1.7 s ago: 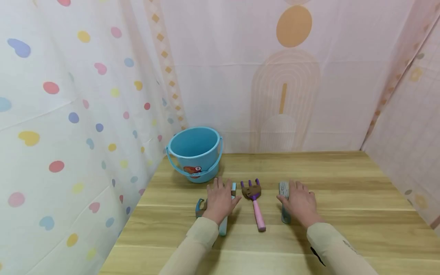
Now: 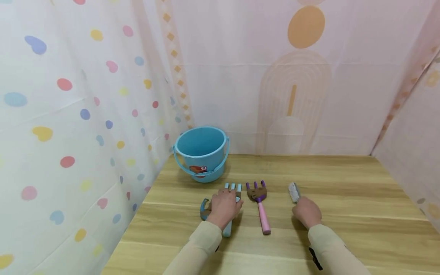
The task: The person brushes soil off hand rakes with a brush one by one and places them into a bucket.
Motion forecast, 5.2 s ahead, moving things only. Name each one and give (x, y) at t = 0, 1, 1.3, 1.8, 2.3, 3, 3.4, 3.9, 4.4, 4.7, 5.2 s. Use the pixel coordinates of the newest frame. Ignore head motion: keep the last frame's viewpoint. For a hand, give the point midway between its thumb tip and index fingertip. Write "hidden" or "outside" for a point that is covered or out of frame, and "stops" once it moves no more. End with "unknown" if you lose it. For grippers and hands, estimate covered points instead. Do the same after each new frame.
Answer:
grey cleaning brush: (296, 195) (305, 192) (305, 190) (301, 191) (301, 189) (297, 191) (289, 193) (273, 199) (276, 199) (276, 197) (284, 190)
left hand: (228, 196) (237, 201) (248, 205) (251, 209) (246, 212) (244, 204) (245, 208) stops
right hand: (288, 209) (298, 204) (298, 202) (294, 198) (297, 196) (293, 196) (285, 197) (270, 201) (271, 201) (272, 201) (276, 195)

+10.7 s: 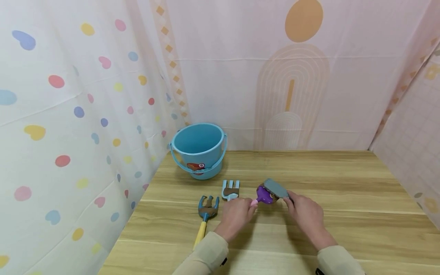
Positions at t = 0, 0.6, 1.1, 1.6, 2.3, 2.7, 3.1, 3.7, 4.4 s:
grey cleaning brush: (278, 190) (282, 188) (285, 185) (280, 190) (283, 188) (285, 188) (289, 187) (287, 187) (291, 185)
right hand: (274, 194) (278, 193) (279, 191) (276, 195) (279, 195) (280, 194) (285, 194) (283, 193) (286, 190)

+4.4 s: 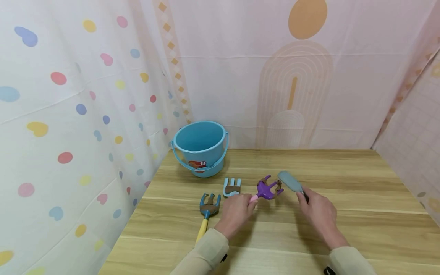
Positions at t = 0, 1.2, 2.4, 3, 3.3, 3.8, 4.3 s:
grey cleaning brush: (292, 183) (284, 192) (285, 189) (293, 185) (281, 186) (282, 189) (289, 186)
right hand: (288, 189) (280, 195) (282, 193) (288, 191) (278, 191) (280, 193) (285, 192)

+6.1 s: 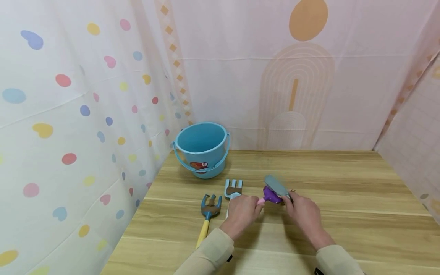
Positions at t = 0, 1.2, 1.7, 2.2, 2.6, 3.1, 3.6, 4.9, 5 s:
grey cleaning brush: (278, 188) (284, 187) (295, 183) (280, 188) (282, 187) (284, 187) (285, 186) (292, 183) (284, 186)
right hand: (276, 195) (280, 194) (288, 195) (275, 194) (278, 195) (279, 195) (281, 194) (286, 194) (282, 194)

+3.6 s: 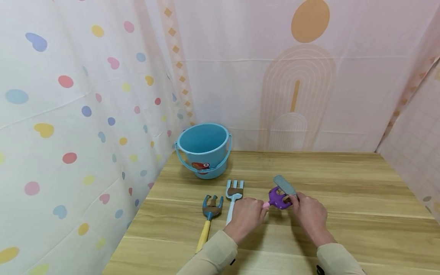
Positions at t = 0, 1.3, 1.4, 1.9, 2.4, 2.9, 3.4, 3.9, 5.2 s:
grey cleaning brush: (287, 187) (293, 184) (286, 187) (293, 187) (279, 193) (289, 189) (285, 186) stops

